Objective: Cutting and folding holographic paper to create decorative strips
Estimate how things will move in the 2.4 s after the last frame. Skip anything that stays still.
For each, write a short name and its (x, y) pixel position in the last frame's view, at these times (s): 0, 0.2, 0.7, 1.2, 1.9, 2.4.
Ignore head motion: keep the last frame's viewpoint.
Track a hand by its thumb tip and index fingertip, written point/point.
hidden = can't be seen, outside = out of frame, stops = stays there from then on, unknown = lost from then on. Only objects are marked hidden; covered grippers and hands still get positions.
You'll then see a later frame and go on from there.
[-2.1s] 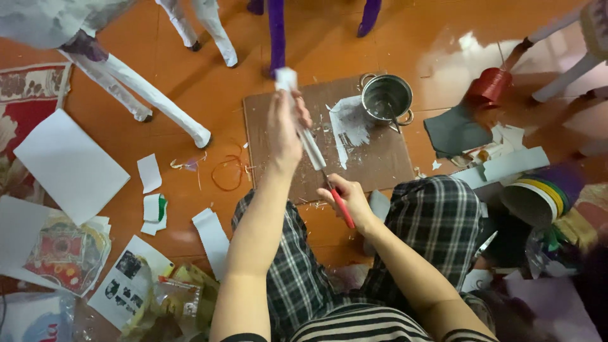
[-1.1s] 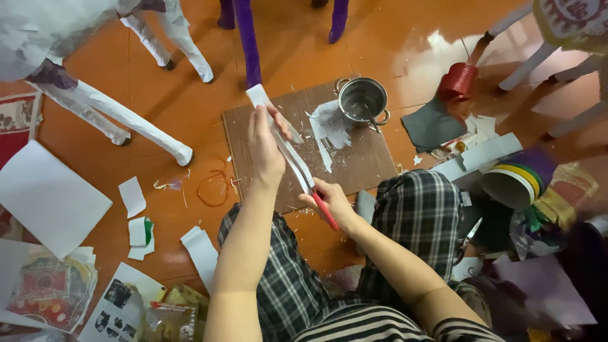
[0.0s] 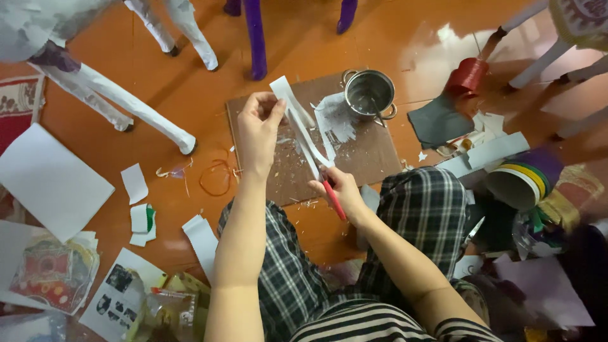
red-handled scissors: (325, 182) (325, 181) (328, 177) (327, 176) (334, 170) (338, 178)
narrow folded white paper strip: (299, 128) (298, 125) (313, 137) (314, 142) (327, 148) (309, 138)
left hand: (285, 100)/(281, 100) (281, 99)/(280, 101) (302, 109)/(301, 113) (303, 107)/(301, 111) (318, 118)/(316, 120) (291, 106)/(290, 104)
right hand: (308, 185)/(321, 183) (313, 186)/(322, 183) (313, 178)/(325, 181) (313, 180)/(324, 178) (320, 171)/(328, 170) (322, 187)/(327, 168)

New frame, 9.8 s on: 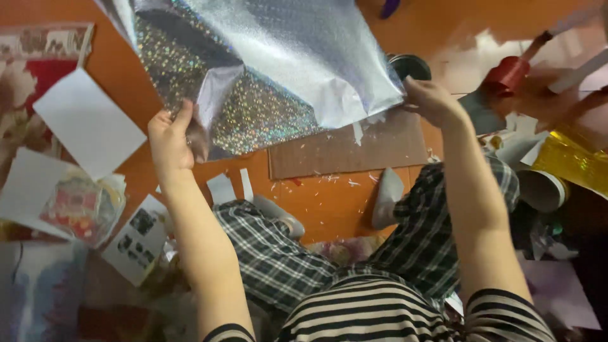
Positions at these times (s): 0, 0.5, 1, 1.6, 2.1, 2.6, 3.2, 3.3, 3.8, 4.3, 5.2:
silver holographic paper sheet: (271, 71) (289, 118) (263, 102) (313, 156) (313, 151) (311, 157) (311, 154) (310, 153) (310, 152) (310, 153) (311, 159)
left hand: (188, 100)/(189, 127) (190, 151)/(189, 157) (152, 127)/(157, 125) (258, 199)/(259, 205) (258, 193)/(257, 198) (255, 202)/(247, 195) (322, 187)/(318, 170) (321, 187)/(318, 170) (321, 182)/(317, 169) (326, 186)/(316, 170) (327, 196)/(318, 177)
right hand: (404, 81)/(404, 93) (386, 85)/(393, 97) (385, 63)/(400, 72) (384, 179)/(388, 180) (380, 175)/(384, 176) (378, 180)/(380, 167) (375, 147)/(376, 137) (371, 129)/(372, 110) (360, 110)/(359, 107) (360, 109)/(362, 108) (377, 151)/(383, 147)

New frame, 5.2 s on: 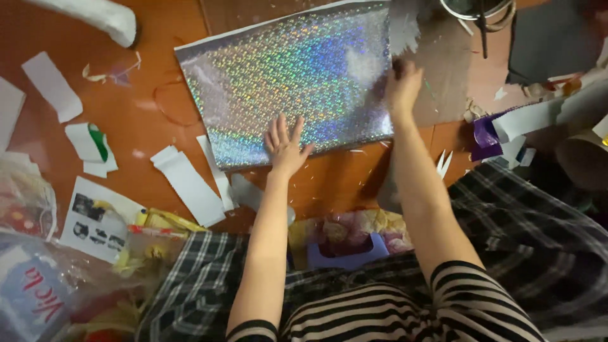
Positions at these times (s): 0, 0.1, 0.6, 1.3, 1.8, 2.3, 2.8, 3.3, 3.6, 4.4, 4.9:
silver holographic paper sheet: (290, 85) (291, 85) (298, 87) (305, 87) (313, 91) (302, 80) (296, 66) (324, 98) (324, 100) (323, 103) (325, 106)
left hand: (315, 144)/(301, 117) (312, 141)/(301, 117) (309, 132)/(303, 116) (231, 109)/(224, 108) (221, 106)/(221, 108) (205, 99)/(209, 108) (207, 116)/(203, 123) (245, 132)/(243, 142) (243, 136)/(241, 145) (239, 132)/(235, 138) (311, 130)/(308, 109)
right hand: (389, 66)/(398, 59) (387, 65)/(398, 56) (397, 69)/(397, 67) (387, 67)/(400, 68) (394, 69)/(406, 73) (404, 41)/(410, 53) (393, 71)/(399, 75) (408, 99)/(413, 107) (407, 100)/(414, 107) (411, 101)/(420, 95) (416, 112)/(421, 88)

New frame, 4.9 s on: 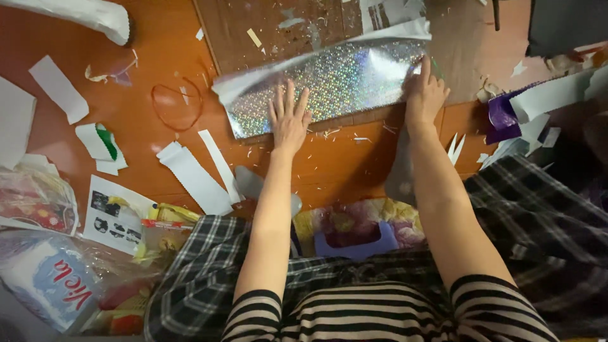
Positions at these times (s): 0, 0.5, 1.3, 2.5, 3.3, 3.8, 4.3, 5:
silver holographic paper sheet: (325, 84) (328, 87) (324, 88) (326, 85) (324, 83) (320, 81) (318, 85) (313, 87)
left hand: (310, 110)/(306, 87) (313, 127)/(302, 95) (315, 91)/(302, 63) (261, 87)/(251, 75) (252, 75)/(244, 63) (285, 88)/(282, 67) (305, 104)/(302, 90) (315, 110)/(303, 81)
right hand: (423, 84)/(428, 57) (307, 105)/(294, 90) (366, 78)/(364, 51) (280, 67)/(274, 63) (281, 58)/(279, 58) (276, 54)/(278, 53) (276, 57)/(278, 55) (364, 52)/(368, 24)

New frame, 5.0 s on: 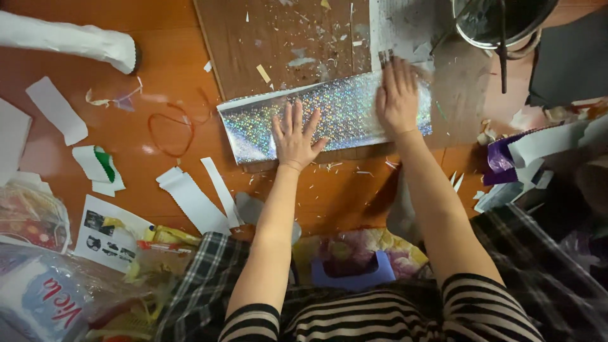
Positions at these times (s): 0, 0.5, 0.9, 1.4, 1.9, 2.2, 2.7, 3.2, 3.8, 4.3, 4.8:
silver holographic paper sheet: (328, 116) (326, 113) (327, 112) (328, 113) (325, 113) (337, 117) (335, 113) (338, 118) (341, 116) (340, 130) (272, 103)
left hand: (329, 137)/(318, 109) (328, 135)/(318, 108) (327, 135)/(318, 108) (327, 136)/(318, 108) (332, 145)/(323, 106) (330, 150)/(316, 113) (310, 151)/(297, 116) (272, 163)/(271, 129) (269, 107)/(265, 81) (265, 140)/(270, 136) (273, 155)/(273, 152)
right hand: (382, 86)/(387, 60) (414, 68)/(410, 65) (416, 71)/(424, 60) (419, 68)/(417, 67) (421, 56)/(417, 54) (312, 117)/(307, 98) (403, 106)/(405, 83) (408, 111)/(410, 86) (402, 113)/(406, 85) (400, 115)/(426, 94) (330, 142)/(327, 139)

